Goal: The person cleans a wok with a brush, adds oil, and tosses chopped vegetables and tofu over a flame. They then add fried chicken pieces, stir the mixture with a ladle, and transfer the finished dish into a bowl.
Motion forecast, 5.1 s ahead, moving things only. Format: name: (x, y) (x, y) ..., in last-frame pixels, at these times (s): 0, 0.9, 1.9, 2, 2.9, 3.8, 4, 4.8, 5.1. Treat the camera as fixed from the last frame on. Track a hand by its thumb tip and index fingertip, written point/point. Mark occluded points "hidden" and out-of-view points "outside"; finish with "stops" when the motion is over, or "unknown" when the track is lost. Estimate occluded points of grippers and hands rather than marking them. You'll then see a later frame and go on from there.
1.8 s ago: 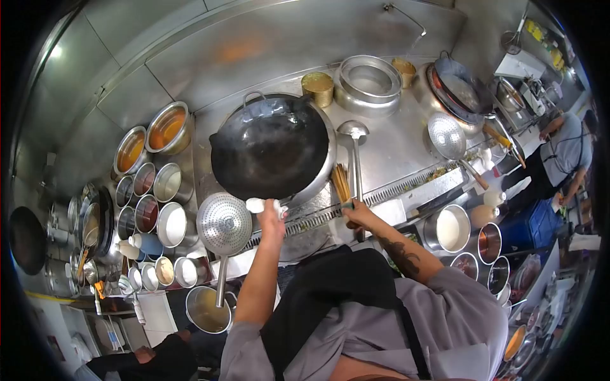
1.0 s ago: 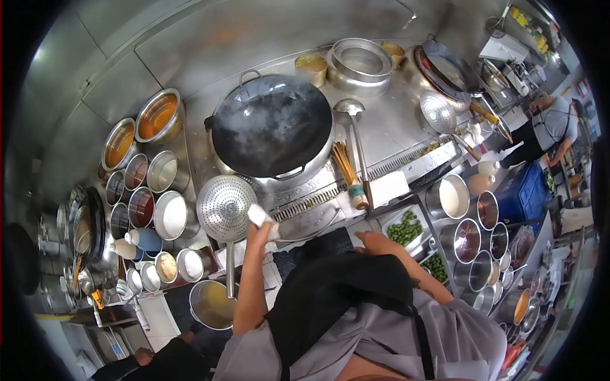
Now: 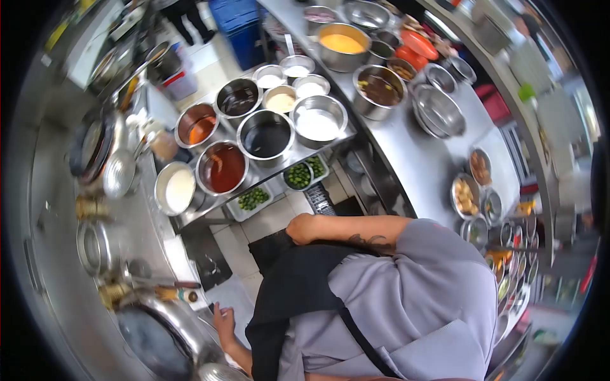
bamboo wok brush: (177, 294) (177, 294) (172, 296) (172, 295) (82, 247) (100, 352) (95, 349) (177, 363) (98, 321)
left hand: (227, 311)/(215, 303) (253, 290)/(252, 287) (237, 368)/(232, 364) (227, 368)/(218, 364) (169, 352)/(175, 353) (174, 351)/(179, 353) stops
right hand: (296, 241)/(297, 234) (276, 253)/(276, 244) (185, 307)/(167, 295) (187, 305)/(171, 294) (86, 262)/(91, 262) (104, 360)/(107, 357) (105, 358)/(104, 354) (174, 365)/(171, 362) (109, 333)/(106, 325)

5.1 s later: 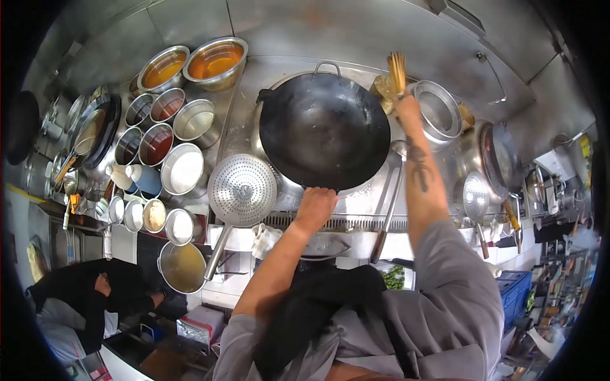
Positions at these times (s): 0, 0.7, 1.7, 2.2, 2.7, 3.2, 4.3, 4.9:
bamboo wok brush: (398, 81) (319, 116) (390, 85) (401, 109) (355, 129) (392, 191) (375, 216) (375, 216)
white cloth: (265, 240) (265, 240) (257, 244) (254, 262) (296, 242) (339, 205) (362, 269) (364, 261)
left hand: (338, 200)/(331, 202) (335, 221)/(328, 195) (269, 250)/(267, 236) (263, 258)/(260, 251) (309, 251)/(299, 226) (333, 219)/(345, 203) (359, 273)/(365, 253) (361, 267)/(365, 253)
right hand: (390, 96)/(397, 98) (329, 130)/(335, 129) (386, 102)/(395, 101) (413, 126)/(416, 116) (363, 145)/(367, 133) (388, 205)/(390, 203) (376, 286)/(384, 277) (363, 377)/(369, 375)

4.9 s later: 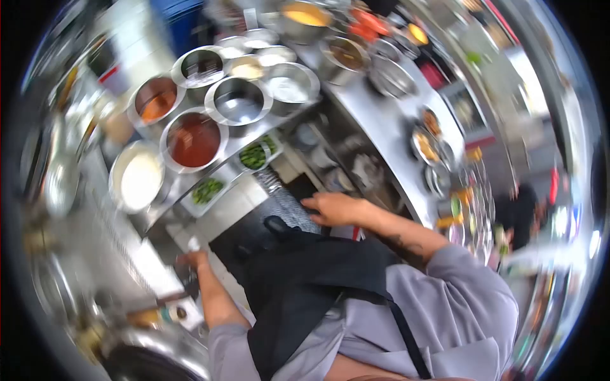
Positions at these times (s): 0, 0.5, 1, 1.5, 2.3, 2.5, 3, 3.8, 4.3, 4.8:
black wok: (148, 367) (148, 367) (148, 367) (148, 367) (148, 367) (148, 367) (148, 367) (148, 367) (148, 367) outside
white cloth: (193, 246) (201, 258) hidden hidden (270, 211) (274, 216) (262, 341) outside outside outside
small steel bowl: (437, 180) (437, 180) (437, 178) (439, 178) (407, 134) (362, 122) (145, 288) outside outside (350, 113)
left hand: (201, 249)/(188, 254) (223, 280)/(214, 285) (186, 223)/(179, 226) (178, 203)/(174, 202) (282, 213)/(274, 208) (287, 218)/(280, 214) (266, 337)/(253, 333) outside outside outside
right hand: (314, 219)/(308, 206) (429, 172)/(422, 174) (437, 187)/(429, 188) (437, 187)/(429, 186) (414, 154)/(410, 156) (377, 141)/(374, 145) (166, 279)/(176, 277) outside (128, 375)/(124, 369) (348, 142)/(343, 148)

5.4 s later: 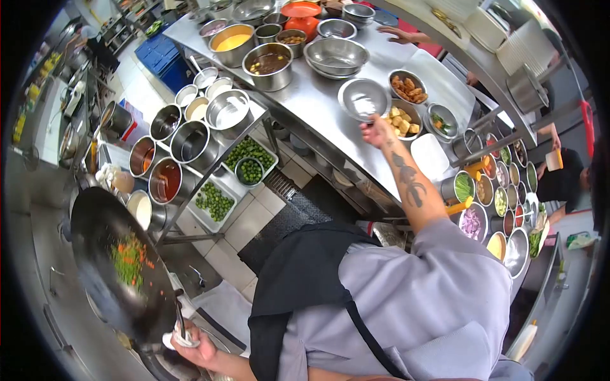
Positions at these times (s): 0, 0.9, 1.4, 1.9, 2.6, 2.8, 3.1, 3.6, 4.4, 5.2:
black wok: (124, 265) (236, 148) (252, 147) (224, 162) (157, 334) (169, 348) stops
white cloth: (181, 338) (228, 244) (238, 242) (219, 263) (208, 368) (196, 365) (197, 364) (187, 350) (195, 344) (188, 357)
long steel ladle with wooden handle: (150, 298) (150, 298) (150, 298) (150, 298) (150, 298) (150, 298) (150, 298) (140, 288) (146, 339) (152, 343)
small steel bowl: (364, 99) (352, 103) (352, 103) (352, 103) (352, 103) (352, 103) hidden hidden hidden hidden
small steel bowl: (402, 121) (381, 97) (275, 88) (356, 93) (359, 95) (359, 95) hidden hidden hidden hidden
left hand: (173, 334)/(175, 328) (232, 237)/(239, 235) (246, 237)/(250, 233) (221, 257)/(229, 255) (201, 366)/(203, 364) (210, 378)/(211, 377) (191, 361)/(191, 361) (180, 350)/(182, 349) (189, 339)/(189, 338) (182, 354)/(182, 352)
right hand: (368, 116)/(366, 120) (394, 122)/(389, 124) (305, 92)/(307, 84) (363, 108)/(355, 116) (239, 209)/(242, 208) (200, 248)/(202, 245) (166, 274)/(163, 272) (154, 280)/(152, 277) (136, 309)/(135, 313) (141, 320)/(141, 324)

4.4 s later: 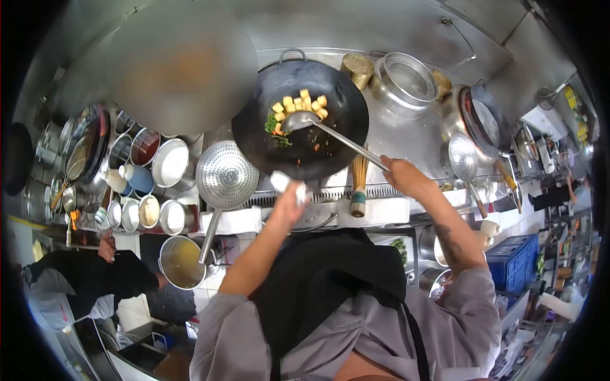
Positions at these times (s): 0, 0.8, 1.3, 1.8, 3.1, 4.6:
black wok: (300, 120) (297, 126) (300, 118) (301, 114) (310, 129) (302, 130)
white cloth: (289, 186) (281, 172) (279, 168) (283, 165) (297, 197) (281, 190)
long steel ladle with wooden handle: (345, 141) (319, 154) (317, 155) (332, 166) (391, 170) (334, 199)
left hand: (299, 186)/(300, 186) (290, 168)/(293, 170) (289, 160)/(290, 162) (292, 159)/(293, 161) (301, 189)/(306, 191) (286, 186)/(292, 189)
right hand: (390, 176)/(386, 162) (375, 172)/(368, 158) (380, 170)/(373, 156) (385, 188)/(380, 171) (388, 172)/(383, 161) (378, 187)/(374, 173)

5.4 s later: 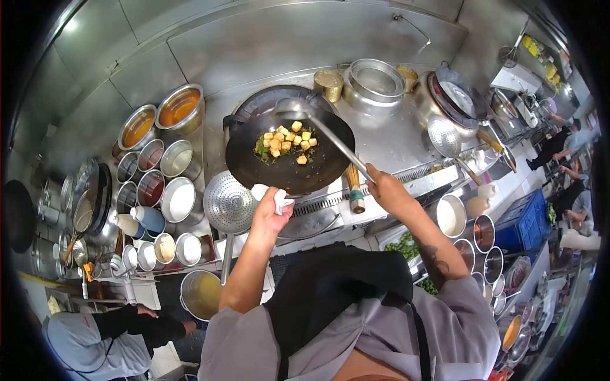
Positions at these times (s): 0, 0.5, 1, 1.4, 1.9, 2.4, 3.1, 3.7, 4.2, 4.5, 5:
black wok: (290, 150) (314, 155) (405, 212) (439, 328) (445, 351) (432, 365) (400, 374) (413, 380) (403, 373) (391, 368) (379, 362)
white cloth: (273, 197) (284, 204) (338, 256) (369, 344) (381, 340) (386, 336) (363, 332) (377, 349) (368, 346) (358, 340) (350, 339)
long steel ladle with wooden handle: (335, 141) (327, 184) (421, 264) outside outside outside outside outside outside outside outside
left hand: (279, 188)/(281, 190) (295, 198)/(296, 201) (348, 255)/(349, 258) (379, 343)/(378, 345) (389, 340)/(386, 344) (392, 338)/(388, 341) (367, 339)/(361, 341) (380, 353)/(375, 355) (368, 353)/(365, 354) (360, 346)/(357, 348) (354, 345)/(353, 345)
right hand: (372, 185)/(372, 164) (346, 206)/(340, 207) (425, 292)/(417, 285) outside outside outside outside outside outside outside outside

